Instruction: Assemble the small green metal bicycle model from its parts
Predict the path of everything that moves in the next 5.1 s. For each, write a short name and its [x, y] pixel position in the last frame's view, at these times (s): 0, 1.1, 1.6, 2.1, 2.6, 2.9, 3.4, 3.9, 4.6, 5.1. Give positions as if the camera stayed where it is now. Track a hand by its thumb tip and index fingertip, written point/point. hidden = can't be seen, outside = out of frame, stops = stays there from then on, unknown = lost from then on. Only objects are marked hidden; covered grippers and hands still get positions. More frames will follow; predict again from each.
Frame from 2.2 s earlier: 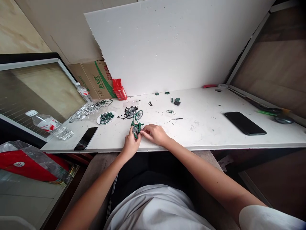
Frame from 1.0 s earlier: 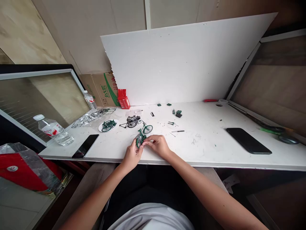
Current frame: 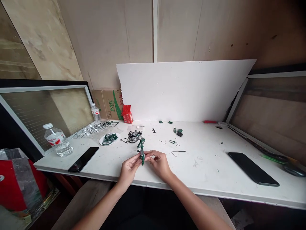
small green model bicycle: [142, 152] [141, 154] [138, 151] [138, 151] [137, 149] [134, 149] [140, 146] [141, 146] stops
left hand: [142, 159]/[143, 153] [142, 162]/[141, 157] [141, 160]/[139, 157] [137, 156]/[137, 154] [137, 155]/[135, 150] [137, 156]/[138, 154] [143, 152]/[142, 151] [146, 151]/[143, 151] [148, 154]/[145, 153] [148, 154]/[144, 153]
right hand: [146, 157]/[144, 159] [143, 159]/[145, 160] [141, 162]/[142, 159] [141, 160]/[141, 164] [141, 160]/[140, 163] [140, 159]/[140, 161] [144, 155]/[145, 157] [171, 141]/[170, 140] [174, 146]/[172, 143] [177, 145]/[175, 142]

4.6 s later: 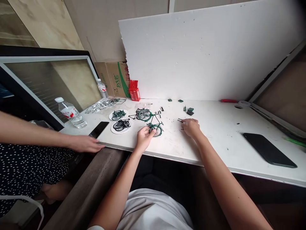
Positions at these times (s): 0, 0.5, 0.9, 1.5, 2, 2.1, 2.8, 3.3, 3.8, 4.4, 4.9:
small green model bicycle: [151, 123] [152, 123] [153, 123] [152, 123] [151, 123] [151, 123] [144, 122] [145, 123] stops
right hand: [184, 124]/[182, 121] [187, 123]/[186, 120] [189, 123]/[188, 120] [194, 126]/[190, 125] [189, 122]/[186, 123] [184, 120]/[182, 122] [159, 125]/[157, 125] [155, 127]/[155, 128] stops

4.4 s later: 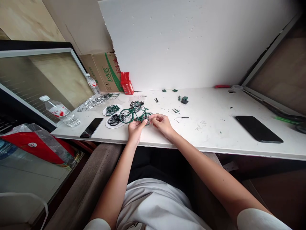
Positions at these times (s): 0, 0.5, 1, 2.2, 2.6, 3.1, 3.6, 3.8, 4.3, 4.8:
right hand: [149, 117]/[149, 119] [149, 117]/[149, 119] [150, 117]/[150, 118] [151, 114]/[150, 115] [151, 114]/[150, 115] [152, 115]/[152, 117] [183, 104]/[181, 103] [183, 105]/[183, 105] [181, 106]/[180, 107] [154, 112]/[155, 115]

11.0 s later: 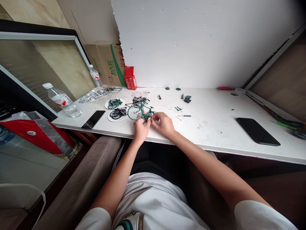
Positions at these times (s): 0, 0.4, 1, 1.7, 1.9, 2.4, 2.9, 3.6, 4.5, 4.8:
right hand: [152, 120]/[153, 120] [152, 120]/[152, 118] [153, 120]/[152, 118] [153, 120]/[153, 119] [153, 120]/[153, 119] [152, 119]/[153, 120] [153, 120]/[152, 117] [154, 116]/[154, 117] [183, 112]/[180, 106] [179, 112]/[178, 111]

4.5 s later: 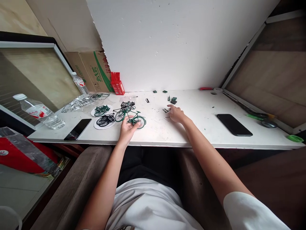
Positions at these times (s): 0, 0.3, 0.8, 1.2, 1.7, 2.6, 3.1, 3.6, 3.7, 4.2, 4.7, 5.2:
small green model bicycle: [131, 118] [131, 118] [131, 118] [131, 118] [132, 118] [129, 117] [122, 119] [122, 119] [121, 118] [125, 119] stops
small green forked bicycle part: [166, 111] [166, 111] [161, 114] [161, 114] [163, 113] [149, 110] [138, 118] [138, 120] stops
left hand: [141, 122]/[133, 117] [141, 123]/[134, 118] [140, 123]/[134, 118] [140, 123]/[134, 118] [141, 123]/[135, 119] [137, 120]/[131, 117] [126, 117]/[123, 119] [127, 117]/[122, 118] [126, 117]/[121, 119] [132, 118]/[126, 117] stops
right hand: [170, 113]/[167, 108] [166, 114]/[165, 113] [165, 115]/[161, 112] [164, 114]/[163, 114] [164, 115]/[162, 112] [149, 111]/[150, 110] [142, 120]/[139, 117] [141, 121]/[138, 120] [141, 121]/[138, 120] [141, 122]/[137, 121] [141, 123]/[136, 121] [141, 125]/[135, 120]

